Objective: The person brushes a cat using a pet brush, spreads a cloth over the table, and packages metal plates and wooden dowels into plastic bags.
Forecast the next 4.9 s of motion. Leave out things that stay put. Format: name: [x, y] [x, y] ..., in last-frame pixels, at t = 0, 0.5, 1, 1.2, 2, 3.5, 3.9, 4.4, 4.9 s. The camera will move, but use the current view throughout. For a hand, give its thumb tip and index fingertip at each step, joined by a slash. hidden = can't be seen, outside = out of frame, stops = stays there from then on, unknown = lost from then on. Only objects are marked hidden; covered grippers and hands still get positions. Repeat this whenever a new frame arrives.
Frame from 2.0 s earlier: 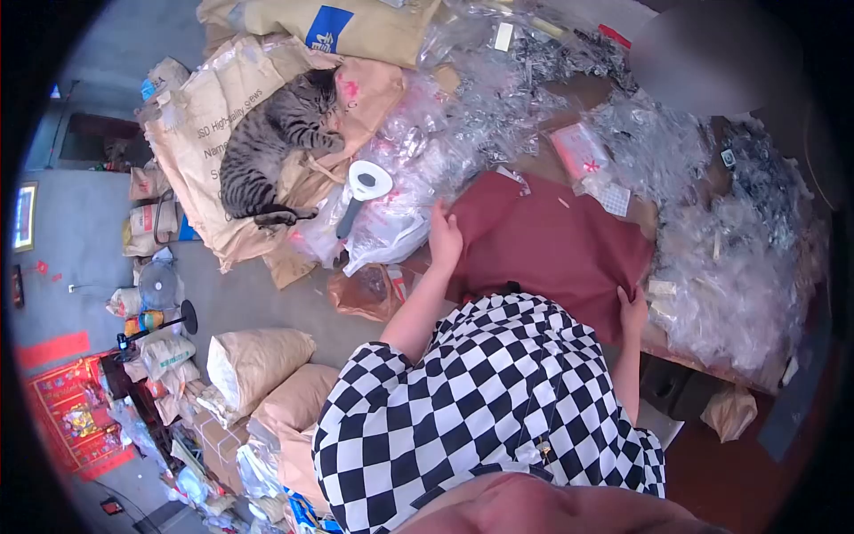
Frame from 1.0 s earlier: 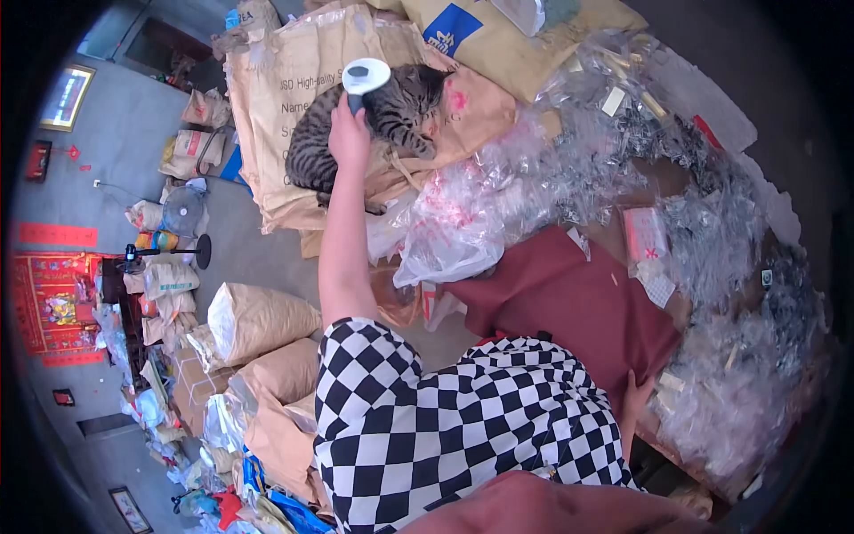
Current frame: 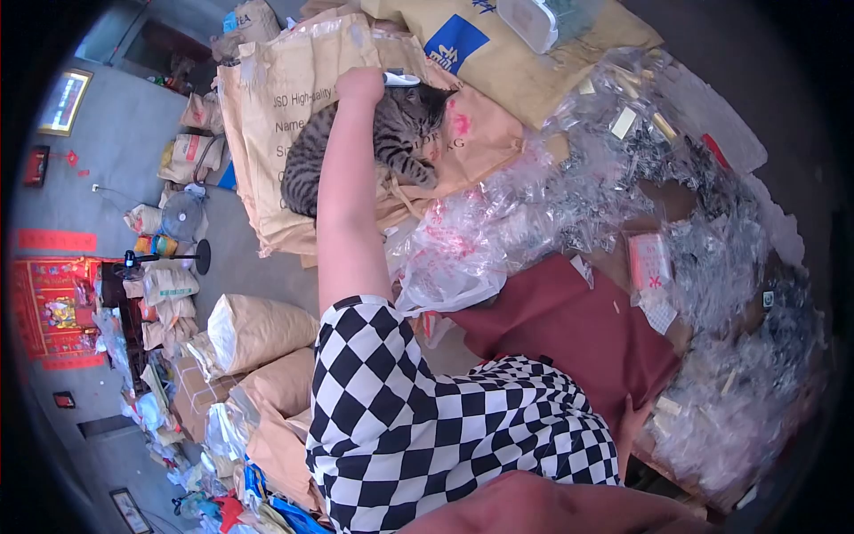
white and grey pet brush: [392, 80] [354, 90] [315, 110] [306, 119] [292, 163] [365, 87] [355, 105] [332, 124] [314, 146]
left hand: [375, 81]/[377, 80] [336, 90]/[335, 91] [299, 117]/[300, 119] [291, 129]/[292, 130] [298, 185]/[285, 172] [342, 106]/[347, 86] [331, 122]/[339, 101] [310, 147]/[315, 123] [296, 172]/[297, 147]

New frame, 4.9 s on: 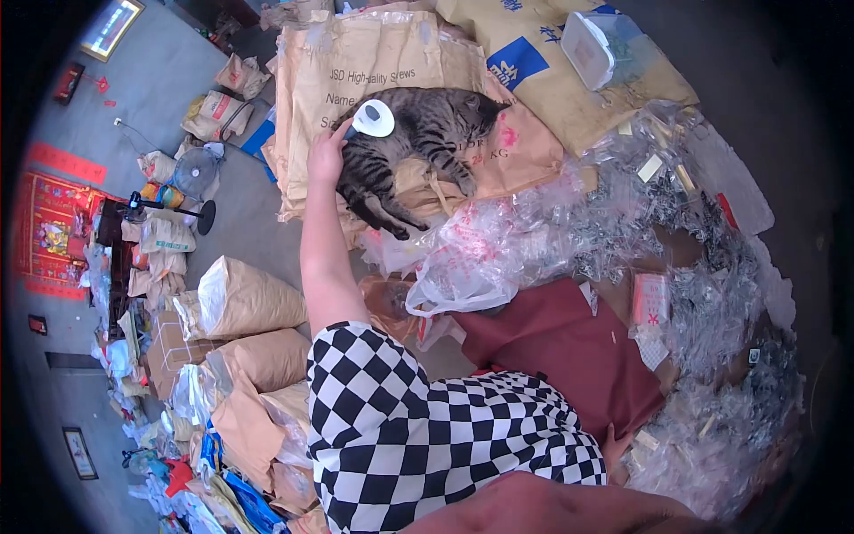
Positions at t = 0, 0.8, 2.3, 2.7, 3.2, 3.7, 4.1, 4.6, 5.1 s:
white and grey pet brush: [367, 123] [350, 149] [426, 75] [451, 81] [423, 84] [381, 93] [349, 111] [334, 131] [335, 153]
left hand: [343, 143]/[351, 119] [336, 178]/[335, 154] [401, 89]/[405, 73] [423, 85]/[432, 76] [400, 87]/[408, 79] [353, 103]/[362, 91] [323, 126]/[330, 112] [312, 153]/[316, 135] [323, 182]/[320, 161]

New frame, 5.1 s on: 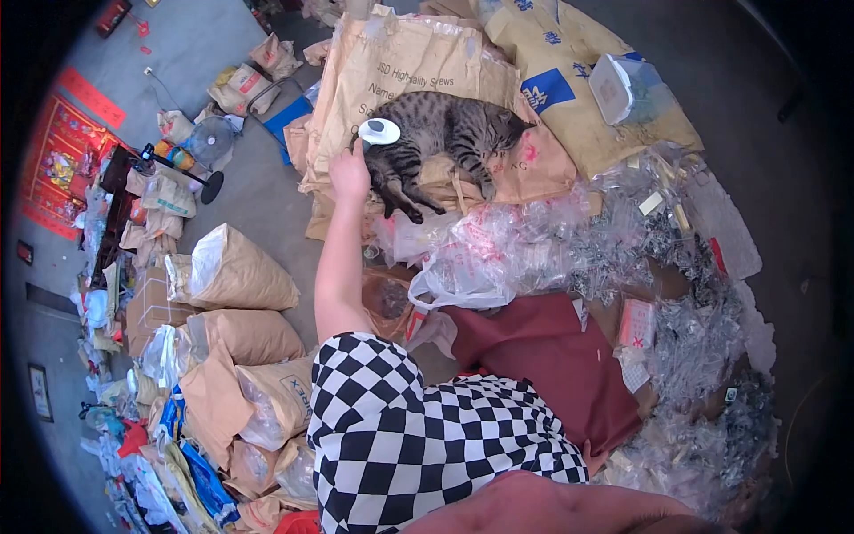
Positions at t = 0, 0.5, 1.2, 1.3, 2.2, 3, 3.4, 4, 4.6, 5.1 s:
white and grey pet brush: [374, 135] [374, 143] [443, 105] [439, 108] [409, 133] [486, 227] [502, 262] [557, 290] [608, 313] [621, 328]
maroon cloth with grey backing: [544, 354] [545, 355] [547, 354] [547, 355] [547, 353] [549, 354] [549, 353] [561, 376] [567, 384] [568, 384]
left hand: [356, 158]/[357, 139] [356, 170]/[353, 148] [419, 119]/[428, 100] [414, 124]/[423, 104] [380, 154]/[397, 129] [446, 243]/[466, 218] [464, 273]/[483, 254] [531, 296]/[539, 299] [585, 313]/[593, 327] [598, 325]/[609, 347]

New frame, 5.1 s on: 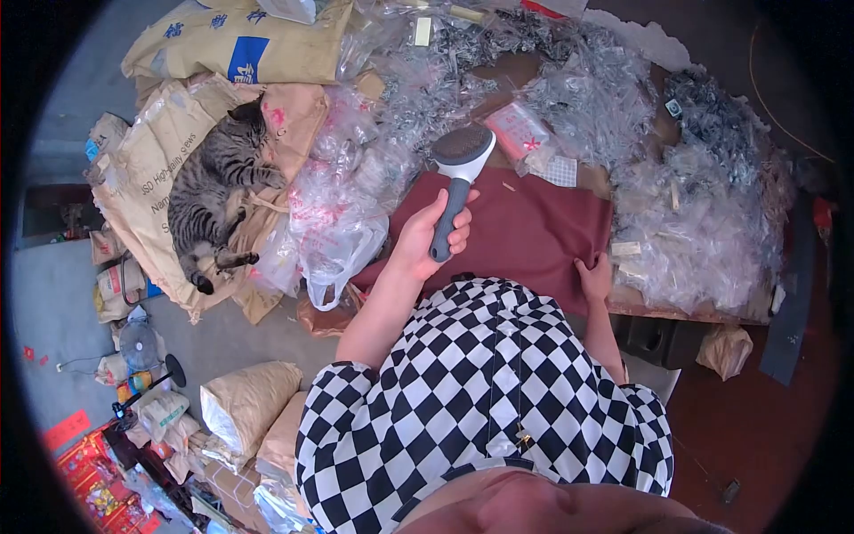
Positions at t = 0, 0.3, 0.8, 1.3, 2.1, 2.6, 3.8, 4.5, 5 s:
white and grey pet brush: [459, 171] [458, 170] [442, 169] [420, 171] [322, 186] [321, 200] stops
maroon cloth with grey backing: [511, 232] [511, 231] [511, 231] [507, 230] [486, 231] [500, 235] [551, 234] [688, 321] [721, 365]
left hand: [438, 190]/[474, 194] [439, 195]/[472, 197] [428, 198]/[443, 188] [411, 200]/[407, 180] [315, 215]/[304, 196] [396, 256]/[384, 238] [345, 169]/[359, 162] [646, 268]/[643, 237] [691, 301]/[683, 296]
right hand: [578, 260]/[595, 256] [579, 260]/[595, 257] [578, 260]/[596, 257] [578, 260]/[595, 255] [579, 260]/[594, 256] [581, 259]/[600, 254] [656, 256]/[643, 244] [696, 375]/[697, 363] [719, 437]/[721, 435]

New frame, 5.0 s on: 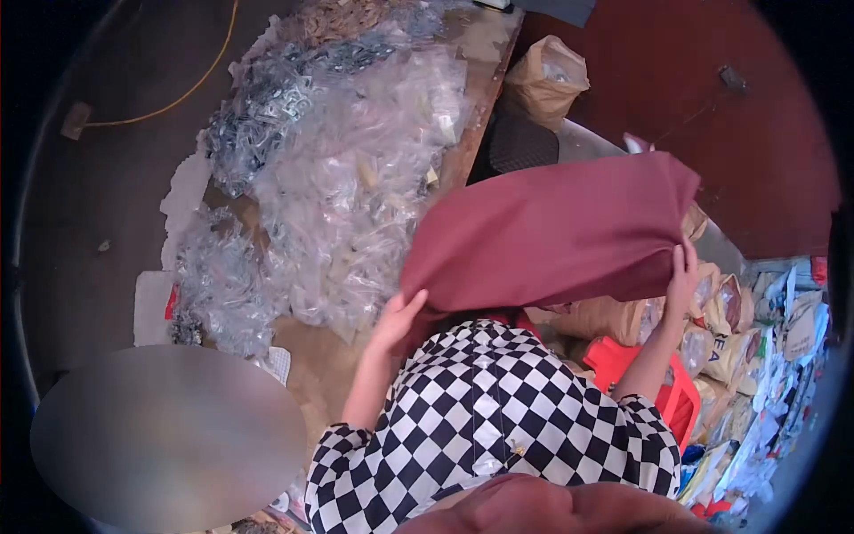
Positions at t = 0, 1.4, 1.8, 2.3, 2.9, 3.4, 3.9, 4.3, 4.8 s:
maroon cloth with grey backing: [554, 234] [553, 103] [584, 119] [589, 112] [540, 104] [540, 82] [557, 79] [553, 78] [599, 57]
left hand: [424, 293]/[426, 285] [516, 114]/[514, 111] [551, 96]/[549, 90] [535, 90]/[537, 86] [526, 61]/[530, 59] [548, 47]/[549, 42] [551, 49]/[551, 42] [553, 52]/[550, 45] [555, 44]/[554, 37]
right hand: [677, 244]/[678, 232] [594, 115]/[587, 103] [599, 144]/[601, 144] [608, 143]/[609, 137] [609, 170]/[611, 165] [535, 132]/[551, 112] [562, 112]/[563, 100] [555, 114]/[552, 93] [594, 47]/[593, 19]

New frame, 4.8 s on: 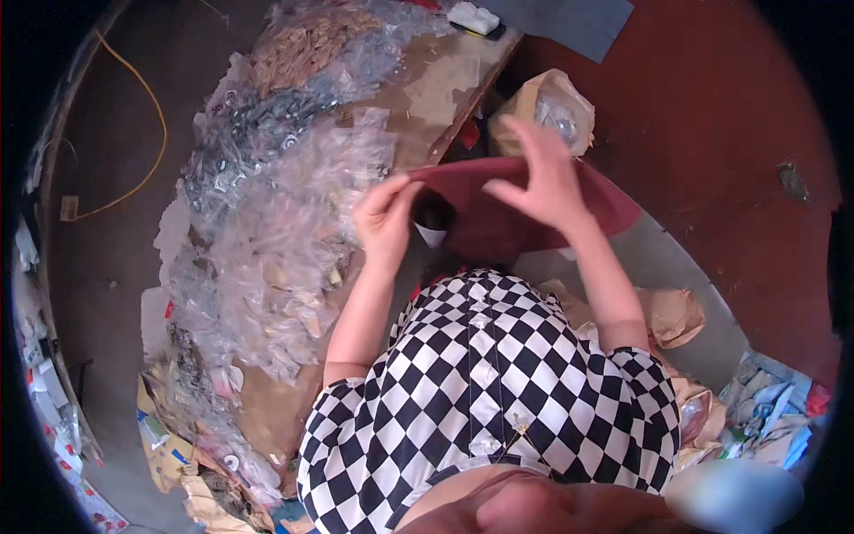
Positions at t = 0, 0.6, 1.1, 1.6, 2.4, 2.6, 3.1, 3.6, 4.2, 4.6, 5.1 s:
maroon cloth with grey backing: [494, 207] [483, 183] [475, 185] [453, 234] [417, 180] [395, 137] [382, 97] [381, 111] [427, 80] [431, 101] [422, 102]
left hand: [415, 189]/[413, 178] [420, 205]/[423, 194] [469, 208]/[434, 165] [456, 214]/[445, 169] [323, 279]/[328, 268] [305, 272]/[306, 262] [298, 153]/[298, 154] [307, 150]/[304, 151] [422, 85]/[419, 86] [362, 119]/[359, 110] [334, 120]/[319, 110]
right hand: [501, 178]/[510, 121] [494, 110]/[487, 99] [563, 126]/[560, 114] [463, 214]/[458, 186] outside outside [444, 6]/[448, 11] [436, 26]/[444, 23] [443, 126]/[418, 119] [435, 87]/[427, 90] [408, 117]/[401, 120]

